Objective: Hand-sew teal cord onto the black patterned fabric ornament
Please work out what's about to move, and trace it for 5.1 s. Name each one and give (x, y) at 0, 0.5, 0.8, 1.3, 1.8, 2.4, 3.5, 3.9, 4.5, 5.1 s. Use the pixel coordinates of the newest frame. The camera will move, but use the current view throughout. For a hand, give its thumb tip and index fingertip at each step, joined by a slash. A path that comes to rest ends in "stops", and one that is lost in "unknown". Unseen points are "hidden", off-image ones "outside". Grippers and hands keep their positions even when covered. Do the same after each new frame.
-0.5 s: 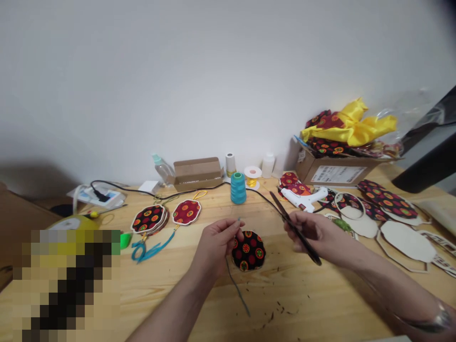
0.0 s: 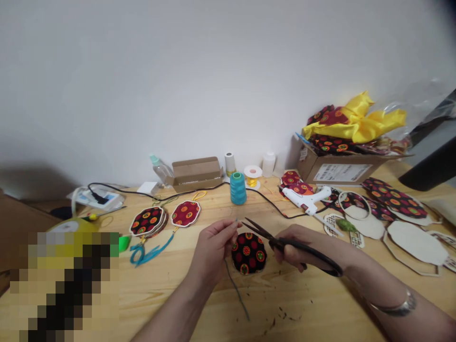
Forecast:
black-handled scissors: (294, 247) (290, 248) (288, 249) (287, 248) (286, 246) (285, 246) (306, 240) (309, 257) (321, 246) (321, 246)
teal cord bundle: (231, 276) (233, 279) (234, 281) (234, 281) (234, 280) (233, 277) (226, 268) (224, 271) (220, 270) (219, 269)
left hand: (240, 223)/(242, 226) (249, 229)/(250, 234) (250, 231)/(253, 237) (249, 232)/(253, 238) (250, 231)/(252, 236) (247, 230)/(250, 233) (231, 217)/(234, 221) (231, 217)/(234, 221) (224, 215)/(227, 219) (220, 214)/(223, 216)

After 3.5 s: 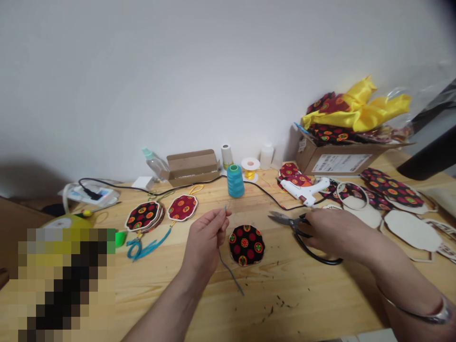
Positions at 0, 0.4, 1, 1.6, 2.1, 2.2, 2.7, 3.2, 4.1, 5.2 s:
black-handled scissors: (303, 231) (305, 248) (315, 230) stops
teal cord bundle: (223, 260) (221, 264) (216, 263) (216, 262) (215, 260) (215, 260) (217, 256) (217, 257) (231, 263) (232, 264)
left hand: (227, 210)/(231, 214) (227, 210)/(230, 214) (220, 208)/(223, 212) (216, 207)/(219, 210) (212, 207)/(216, 211) (212, 206)/(215, 212) (213, 206)/(219, 210) (216, 207)/(219, 210) (240, 216)/(247, 224) (239, 218)/(245, 224)
right hand: (311, 233)/(313, 233) (288, 221)/(292, 224) (233, 215)/(233, 220) (255, 40)/(262, 53) (229, 209)/(220, 209) (231, 216)/(222, 216) (234, 202)/(229, 208) (259, 17)/(256, 25) (251, 202)/(254, 215) (261, 189)/(262, 200)

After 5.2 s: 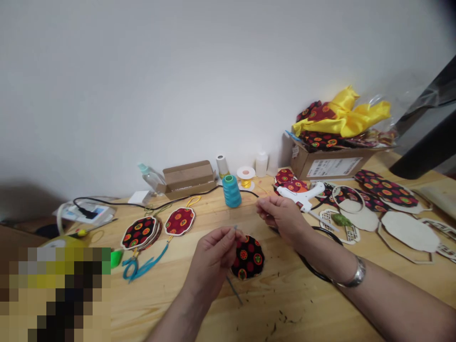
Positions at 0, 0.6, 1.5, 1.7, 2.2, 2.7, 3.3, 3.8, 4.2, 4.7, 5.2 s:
left hand: (236, 230)/(243, 236) (229, 225)/(232, 233) unknown
right hand: (257, 199)/(258, 210) (276, 183)/(282, 189) (269, 189)/(264, 196) (243, 231)/(244, 246) (241, 242)/(241, 256) (250, 214)/(234, 230) (241, 239)/(243, 254) (249, 254)/(243, 249) (249, 255)/(243, 250) (251, 257)/(246, 257) (254, 269)/(250, 270)

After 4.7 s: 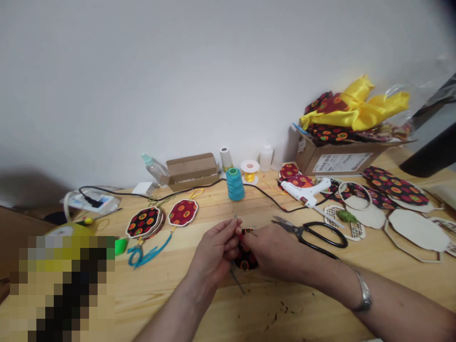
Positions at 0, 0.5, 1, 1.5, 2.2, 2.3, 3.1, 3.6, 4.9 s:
left hand: (238, 221)/(240, 223) (236, 220)/(239, 222) (237, 219)/(240, 222) (239, 220)/(243, 225) (244, 223)/(247, 228) (246, 225)/(248, 232) (246, 226)/(249, 236) (245, 225)/(246, 236) (249, 226)/(254, 234)
right hand: (253, 250)/(248, 249) (255, 261)/(252, 262) (253, 220)/(252, 229) (247, 216)/(244, 215) (241, 254)/(241, 255) (244, 233)/(243, 233) (246, 221)/(251, 227) (248, 214)/(243, 221) (249, 213)/(257, 221)

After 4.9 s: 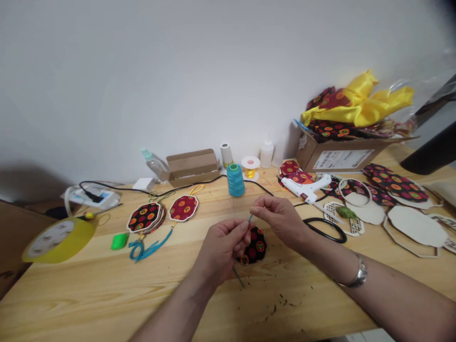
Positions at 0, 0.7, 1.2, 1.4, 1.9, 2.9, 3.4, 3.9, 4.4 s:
teal cord bundle: (236, 266) (235, 264) (240, 238) (251, 213) (253, 213) (237, 239) (238, 237) (240, 251) (242, 267)
left hand: (249, 221)/(255, 228) (245, 218)/(249, 226) (249, 223)/(252, 232) (247, 223)/(251, 231) (252, 225)/(260, 232) (240, 216)/(246, 220) (243, 217)/(249, 222) (245, 218)/(249, 223) (245, 219)/(248, 226)
right hand: (249, 208)/(258, 216) (245, 218)/(242, 218) (252, 206)/(258, 212) (261, 194)/(267, 202) (262, 194)/(266, 201) (242, 279)/(248, 284) (245, 314)/(246, 320) (248, 341)/(251, 340) (252, 219)/(250, 214)

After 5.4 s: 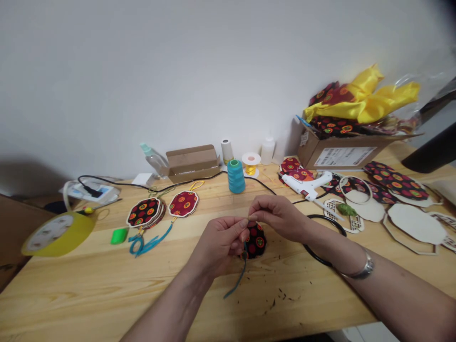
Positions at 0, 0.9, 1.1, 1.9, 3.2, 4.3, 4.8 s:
black-handled scissors: (321, 232) (307, 232) (309, 236) (321, 262) (301, 259) (336, 234) (336, 234)
left hand: (252, 218)/(250, 235) (247, 218)/(251, 221) (247, 217)/(251, 221) (243, 215)/(248, 219) (245, 215)/(250, 221) (243, 213)/(248, 218) (247, 217)/(251, 227)
right hand: (252, 215)/(251, 220) (312, 227)/(311, 230) unknown

